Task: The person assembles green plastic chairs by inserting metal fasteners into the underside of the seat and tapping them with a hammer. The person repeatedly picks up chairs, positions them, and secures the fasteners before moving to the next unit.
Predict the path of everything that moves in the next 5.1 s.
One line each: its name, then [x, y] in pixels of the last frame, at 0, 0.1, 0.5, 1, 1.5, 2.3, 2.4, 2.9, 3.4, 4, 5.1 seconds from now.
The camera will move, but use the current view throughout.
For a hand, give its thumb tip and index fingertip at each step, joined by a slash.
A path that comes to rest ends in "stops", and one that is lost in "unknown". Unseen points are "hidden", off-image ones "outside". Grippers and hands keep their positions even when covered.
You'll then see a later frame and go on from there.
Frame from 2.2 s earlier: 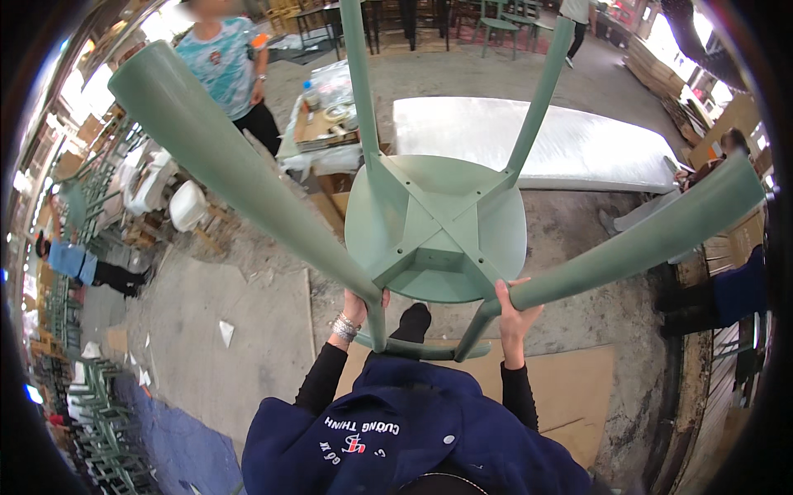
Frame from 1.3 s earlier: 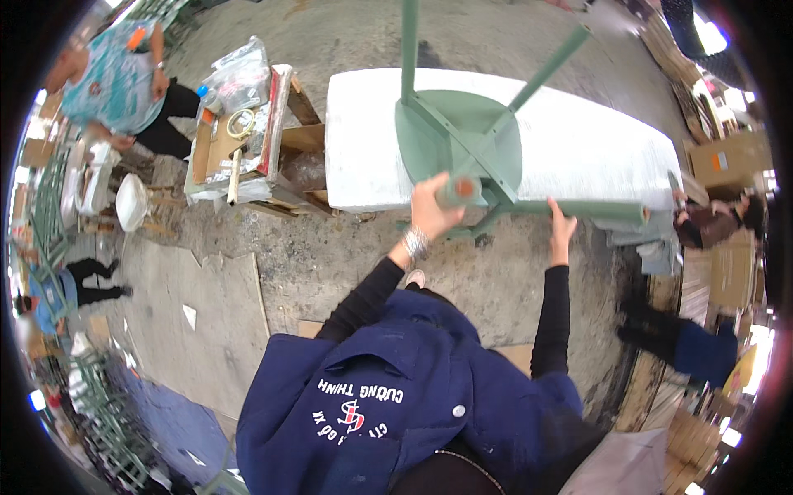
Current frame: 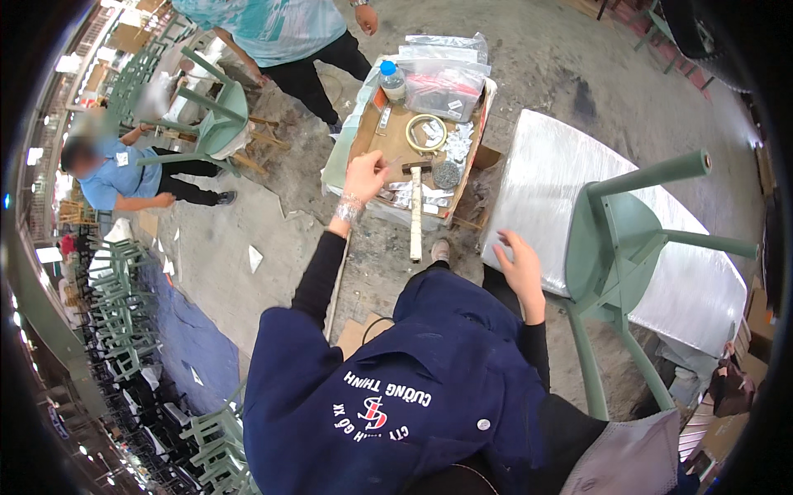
small metal label plate: hidden [417, 173] [460, 200] [493, 209] [460, 341] [425, 438] [411, 378] [436, 257] [427, 230] [394, 218] [411, 199]
left hand: [392, 175]/[387, 165] [417, 188]/[414, 170] [455, 210]/[457, 195] [487, 218]/[494, 205] [361, 319]/[347, 316] [423, 425]/[420, 426] [408, 378]/[404, 378] [435, 252]/[418, 240] [432, 232]/[420, 216] [396, 223]/[396, 217] [407, 211]/[407, 204]
right hand: [496, 247]/[501, 233] [479, 229]/[481, 215] [463, 205]/[465, 193] [497, 205]/[498, 208] [471, 176]/[476, 177] [476, 126]/[473, 118] [464, 130]/[461, 125] [444, 174]/[446, 170] [438, 210]/[439, 214] [445, 179]/[445, 173] [416, 196]/[413, 191]

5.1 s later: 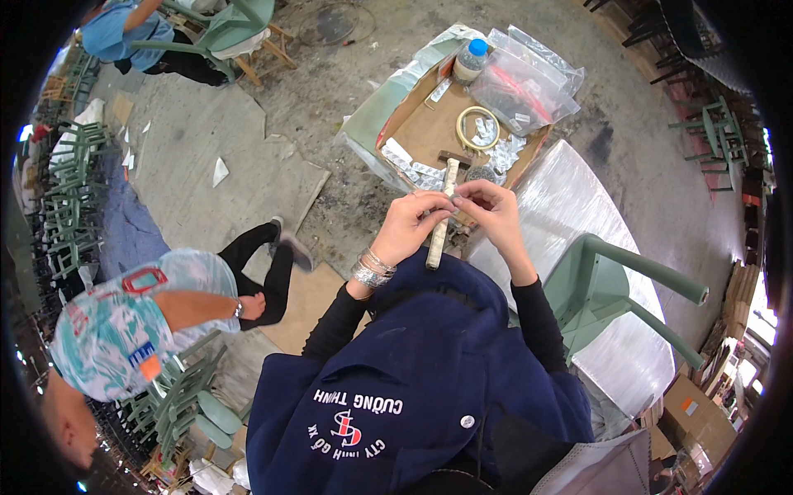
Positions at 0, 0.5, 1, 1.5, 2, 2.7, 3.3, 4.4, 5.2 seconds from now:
small metal label plate: [452, 202] [453, 207] [424, 184] [526, 254] [560, 345] [548, 382] [565, 339] [572, 335] [574, 336]
hammer with pale wrapped handle: [442, 215] [442, 215] [441, 207] [564, 294] [597, 369] [569, 395] [566, 373] [554, 345] [553, 335]
left hand: [445, 214]/[448, 207] [423, 205]/[427, 198] [398, 178]/[401, 169] [520, 226]/[525, 218] [564, 329]/[567, 323] [545, 368]/[551, 373] [562, 325]/[567, 327] [568, 327]/[571, 327] [568, 327]/[577, 326]
right hand: [458, 201]/[456, 193] [472, 217]/[471, 209] [430, 219]/[447, 211] [531, 309]/[537, 299] [557, 376]/[559, 376] [548, 397]/[540, 399] [556, 378]/[552, 380] [550, 345]/[542, 349] [548, 336]/[540, 341]

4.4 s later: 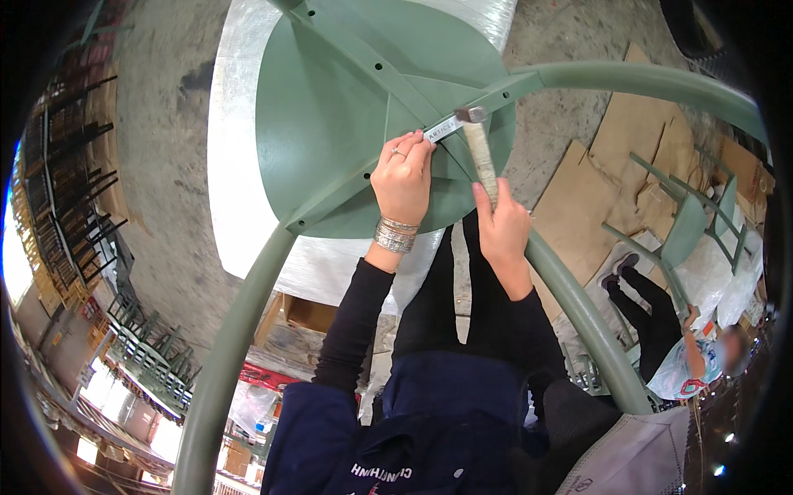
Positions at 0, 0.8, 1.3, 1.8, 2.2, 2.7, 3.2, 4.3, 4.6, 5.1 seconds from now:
green chair: [387, 114] [387, 114] [387, 114] [387, 114] [387, 114] [387, 114] [391, 114] [539, 117] [488, 83] outside
hammer with pale wrapped handle: [481, 157] [459, 172] [538, 279] [480, 176] [481, 158] [502, 232] hidden [604, 201] [620, 133] [622, 17]
left hand: [430, 146]/[426, 144] [428, 148]/[416, 135] [424, 163]/[379, 129] [427, 157]/[366, 125] [427, 139]/[363, 123] [427, 136]/[371, 120] [402, 121]/[360, 108] [608, 115]/[563, 97] [579, 51]/[569, 53] outside
right hand: [479, 193]/[494, 187] [460, 207]/[476, 206] [469, 235]/[482, 224] [467, 211]/[483, 202] [476, 196]/[489, 194] [487, 255]/[503, 252] [541, 277]/[546, 276] [601, 212]/[599, 217] [608, 170]/[607, 178] [620, 26]/[621, 34]

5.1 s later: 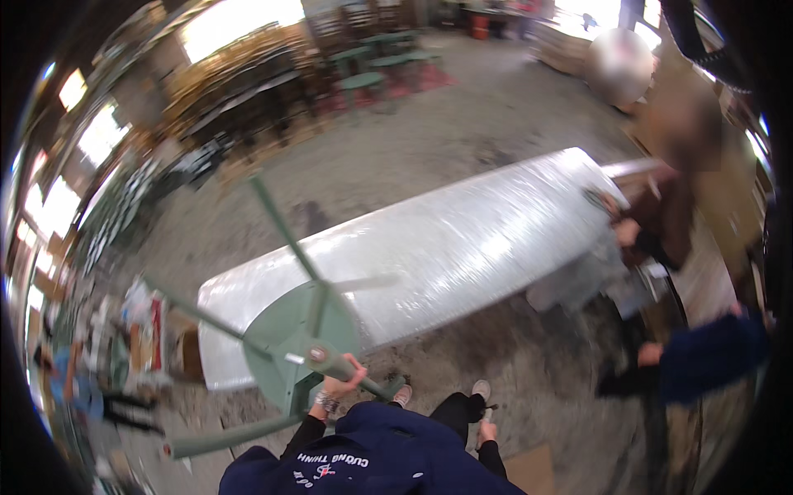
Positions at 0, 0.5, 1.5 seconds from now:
green chair: [301, 346] [466, 260] [486, 252]
hammer with pale wrapped handle: [488, 415] [535, 395] hidden
left hand: [359, 372]/[351, 372] [508, 321]/[503, 317] [545, 318]/[544, 307]
right hand: [477, 419]/[477, 425] [531, 401]/[530, 408] [548, 360]/[550, 367]

